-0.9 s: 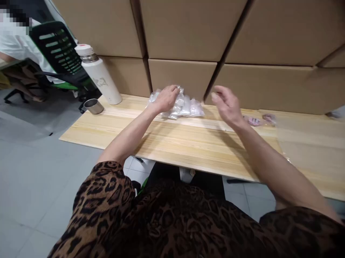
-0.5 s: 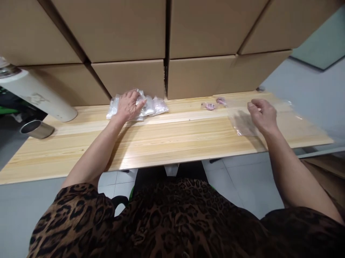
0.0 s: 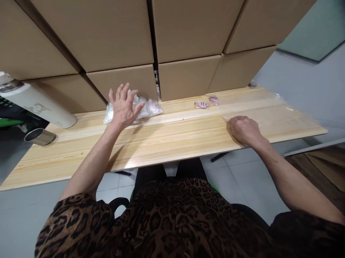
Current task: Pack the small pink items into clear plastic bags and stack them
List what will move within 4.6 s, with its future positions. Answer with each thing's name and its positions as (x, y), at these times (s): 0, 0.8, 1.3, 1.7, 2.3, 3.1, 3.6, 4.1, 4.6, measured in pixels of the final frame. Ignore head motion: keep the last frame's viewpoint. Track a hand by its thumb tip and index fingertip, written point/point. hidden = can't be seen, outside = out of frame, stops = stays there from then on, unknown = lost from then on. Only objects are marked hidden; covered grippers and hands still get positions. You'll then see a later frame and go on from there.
small pink item packet: (201, 105) (201, 106) (185, 115) (181, 122) (178, 121) (174, 118) (177, 118) (169, 136) (158, 159)
small dark pink item packet: (213, 100) (213, 100) (213, 100) hidden hidden (180, 117) (182, 117) (174, 134) (165, 156)
large clear plastic bag: (264, 118) (198, 138) stops
left hand: (145, 102)/(140, 92) (171, 134)/(171, 138) (186, 113)/(179, 106) (182, 118)/(180, 111) (181, 120)/(174, 116) (180, 117)/(181, 117) (181, 121)/(176, 114) (173, 163)/(172, 151) (157, 158)/(162, 150)
right hand: (233, 125)/(232, 127) (197, 108)/(202, 105) (185, 117)/(190, 117) (194, 103)/(193, 103) unknown

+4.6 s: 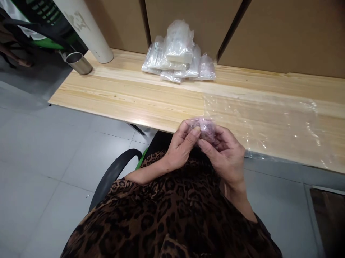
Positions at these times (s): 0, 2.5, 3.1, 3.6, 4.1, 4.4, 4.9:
small pink item packet: (201, 130) (258, 105) (227, 109) hidden hidden hidden hidden
small dark pink item packet: (205, 130) (259, 100) (230, 108) hidden hidden hidden hidden
large clear plastic bag: (261, 129) (253, 132) (250, 134) (244, 131) (246, 129) (244, 127) (251, 128)
left hand: (202, 128)/(204, 123) (207, 112)/(202, 115) (223, 105)/(213, 111) (221, 102)/(216, 89) (231, 99)/(234, 102) (231, 99)/(231, 103) (243, 109)/(244, 106)
right hand: (196, 141)/(205, 128) (255, 99)/(267, 107) (222, 100)/(236, 106) (228, 100)/(232, 107) unknown

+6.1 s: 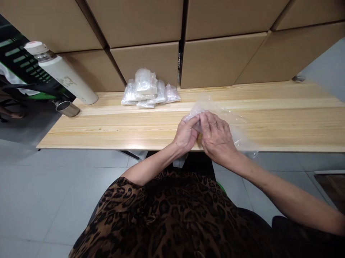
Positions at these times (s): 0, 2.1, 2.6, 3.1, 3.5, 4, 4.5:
large clear plastic bag: (213, 125) (210, 139) (195, 122) (194, 120) (194, 121) (191, 121) (191, 123)
left hand: (200, 114)/(199, 113) (208, 162)/(223, 159) (199, 119)/(186, 108) (198, 115)/(187, 102) (198, 120)/(193, 112) (192, 118)/(187, 112) (184, 133)/(181, 128)
right hand: (201, 134)/(198, 113) (197, 134)/(201, 135) (198, 127)/(193, 125) (201, 128)/(199, 116) (199, 140)/(191, 136) (195, 131)/(191, 114) (196, 132)/(192, 114)

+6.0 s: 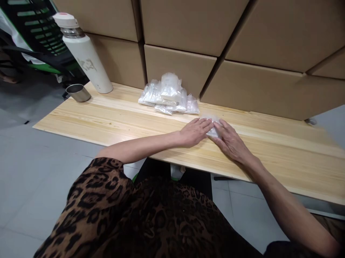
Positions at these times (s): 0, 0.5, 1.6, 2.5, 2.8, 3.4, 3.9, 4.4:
large clear plastic bag: (212, 128) (206, 109) (200, 110) hidden hidden hidden hidden hidden
bundle of translucent plastic bags: (171, 86) (171, 86) (168, 83) (177, 90) (179, 98) (207, 120) (206, 122) (204, 118)
left hand: (206, 134)/(212, 125) (202, 116)/(206, 114) (189, 93)/(188, 87) (167, 97)/(161, 90) (175, 112)/(168, 105) (193, 119)/(193, 117) (202, 129)/(201, 124) (196, 132)/(198, 119)
right hand: (211, 139)/(211, 122) (207, 117)/(206, 106) (200, 111)/(197, 105) (192, 98)/(191, 95) (204, 108)/(212, 85) (213, 117)/(220, 128) (213, 133)/(203, 135) (213, 139)/(208, 138)

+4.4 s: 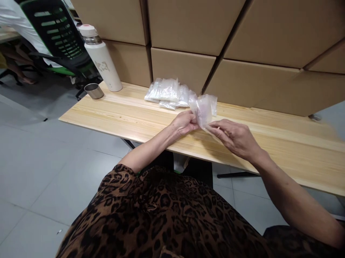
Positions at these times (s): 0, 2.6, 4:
bundle of translucent plastic bags: (204, 111) (172, 88) (224, 84)
right hand: (211, 128)/(207, 129) (177, 91)/(179, 92) (210, 97)/(216, 91)

